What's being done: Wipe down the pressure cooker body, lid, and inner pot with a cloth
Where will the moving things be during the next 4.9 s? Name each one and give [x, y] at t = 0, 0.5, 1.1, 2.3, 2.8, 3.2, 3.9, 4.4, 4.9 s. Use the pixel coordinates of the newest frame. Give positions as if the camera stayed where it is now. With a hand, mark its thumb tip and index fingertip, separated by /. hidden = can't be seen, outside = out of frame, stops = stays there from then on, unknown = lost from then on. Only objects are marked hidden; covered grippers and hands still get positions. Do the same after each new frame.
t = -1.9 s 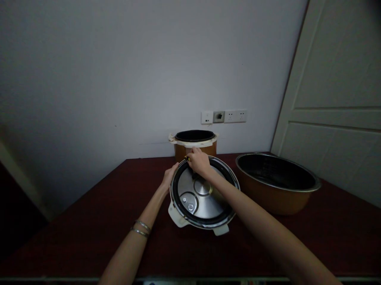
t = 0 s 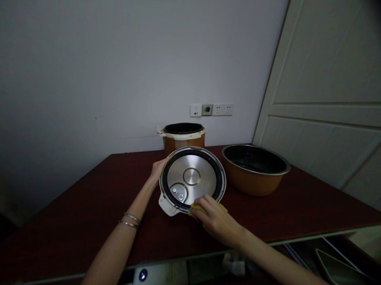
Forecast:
yellow and grey cloth: [198, 210] [212, 214] [206, 215] [219, 180] [191, 155] [183, 167] [188, 168] [201, 190] [176, 174]
left hand: [170, 158]/[171, 161] [170, 159]/[170, 161] [170, 158]/[171, 160] [175, 156]/[177, 158] [177, 153]/[180, 153] [177, 154]/[177, 156] stops
right hand: [198, 214]/[191, 215] [220, 217]/[209, 219] [211, 223]/[206, 222] [214, 172]/[210, 166] [191, 157]/[187, 149] [185, 167]/[183, 166] [188, 168]/[185, 168] [201, 190]/[197, 191] [174, 178]/[171, 175]

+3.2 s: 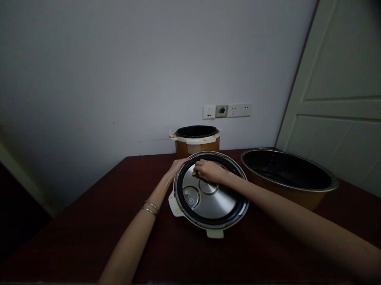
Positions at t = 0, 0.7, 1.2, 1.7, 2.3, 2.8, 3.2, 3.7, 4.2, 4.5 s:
yellow and grey cloth: [196, 173] [202, 174] [217, 201] [189, 181] [197, 173] [216, 178] [223, 195] [225, 195] [199, 189] [199, 189]
right hand: [198, 174]/[196, 172] [202, 175]/[199, 175] [217, 201]/[213, 202] [187, 185]/[184, 182] [199, 176]/[194, 177] [219, 181]/[216, 182] [229, 198]/[224, 201] [213, 215]/[213, 222] [198, 200]/[195, 190] [199, 196]/[194, 196]

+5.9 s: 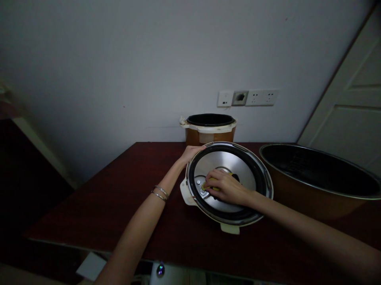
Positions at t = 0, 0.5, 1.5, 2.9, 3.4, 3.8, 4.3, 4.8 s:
yellow and grey cloth: [208, 185] [218, 195] [232, 181] [226, 191] [208, 172] [219, 166] [228, 165] [238, 187]
right hand: [207, 190]/[205, 189] [213, 199]/[210, 201] [203, 186]/[203, 187] [206, 181]/[206, 181] [205, 173]/[204, 173] [196, 178]/[196, 181] [204, 173]/[204, 176] [218, 203]/[216, 202]

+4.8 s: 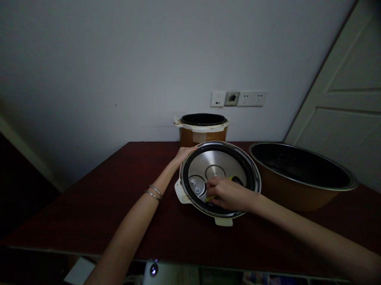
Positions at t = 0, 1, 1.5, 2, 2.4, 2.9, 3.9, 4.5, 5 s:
yellow and grey cloth: [229, 184] [232, 182] [232, 179] [226, 171] [224, 170] [234, 187] [238, 185] [223, 175] [234, 178]
right hand: [210, 200]/[208, 199] [206, 183]/[206, 185] [204, 180]/[205, 182] [199, 173]/[199, 176] [198, 173]/[197, 174] [209, 195]/[208, 197] [210, 189]/[209, 190] [196, 182]/[196, 182] [206, 179]/[205, 179]

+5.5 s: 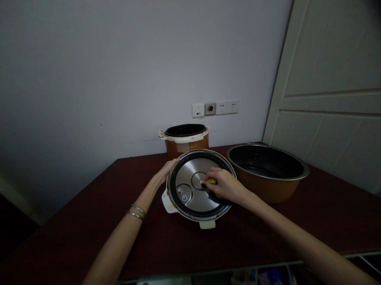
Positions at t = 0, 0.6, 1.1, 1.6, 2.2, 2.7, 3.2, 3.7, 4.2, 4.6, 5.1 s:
yellow and grey cloth: [211, 184] [215, 188] [214, 188] [221, 195] [214, 210] [210, 215] [200, 206] [185, 164] [196, 207] [212, 208] [226, 189]
right hand: [206, 183]/[206, 184] [207, 181]/[206, 183] [206, 181]/[205, 182] [206, 182]/[206, 183] [199, 195]/[200, 198] [195, 203]/[198, 205] [199, 205]/[198, 201] [185, 168]/[185, 164] [195, 208]/[191, 208] [215, 209]/[210, 215] [230, 193]/[221, 187]

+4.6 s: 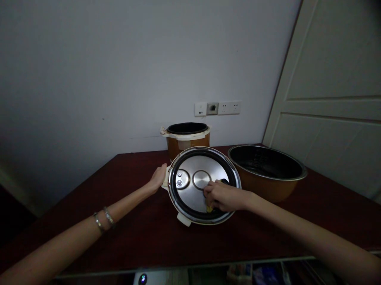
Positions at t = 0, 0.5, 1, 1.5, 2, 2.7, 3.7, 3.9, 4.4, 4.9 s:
white and steel pressure cooker lid: [204, 184] [200, 185] [198, 184] [198, 183] [200, 185] [192, 173] [185, 168] [185, 173] [186, 191] [186, 198]
yellow and grey cloth: [211, 204] [226, 185] [241, 207] [248, 219] stops
left hand: [167, 164]/[170, 174] [164, 170]/[168, 178] [163, 173]/[167, 180] [166, 169]/[171, 179] [169, 169]/[172, 180] [157, 174]/[163, 173] [159, 187]/[161, 179] [157, 188]/[159, 176] [159, 188]/[165, 172] [163, 188]/[170, 175]
right hand: [213, 205]/[209, 211] [229, 190]/[221, 184] [244, 207]/[241, 208] [233, 184]/[229, 177] [225, 182]/[223, 179] [221, 166]/[219, 166] [220, 176]/[212, 156] [220, 183]/[212, 163] [220, 190]/[211, 179] [220, 193]/[210, 184]

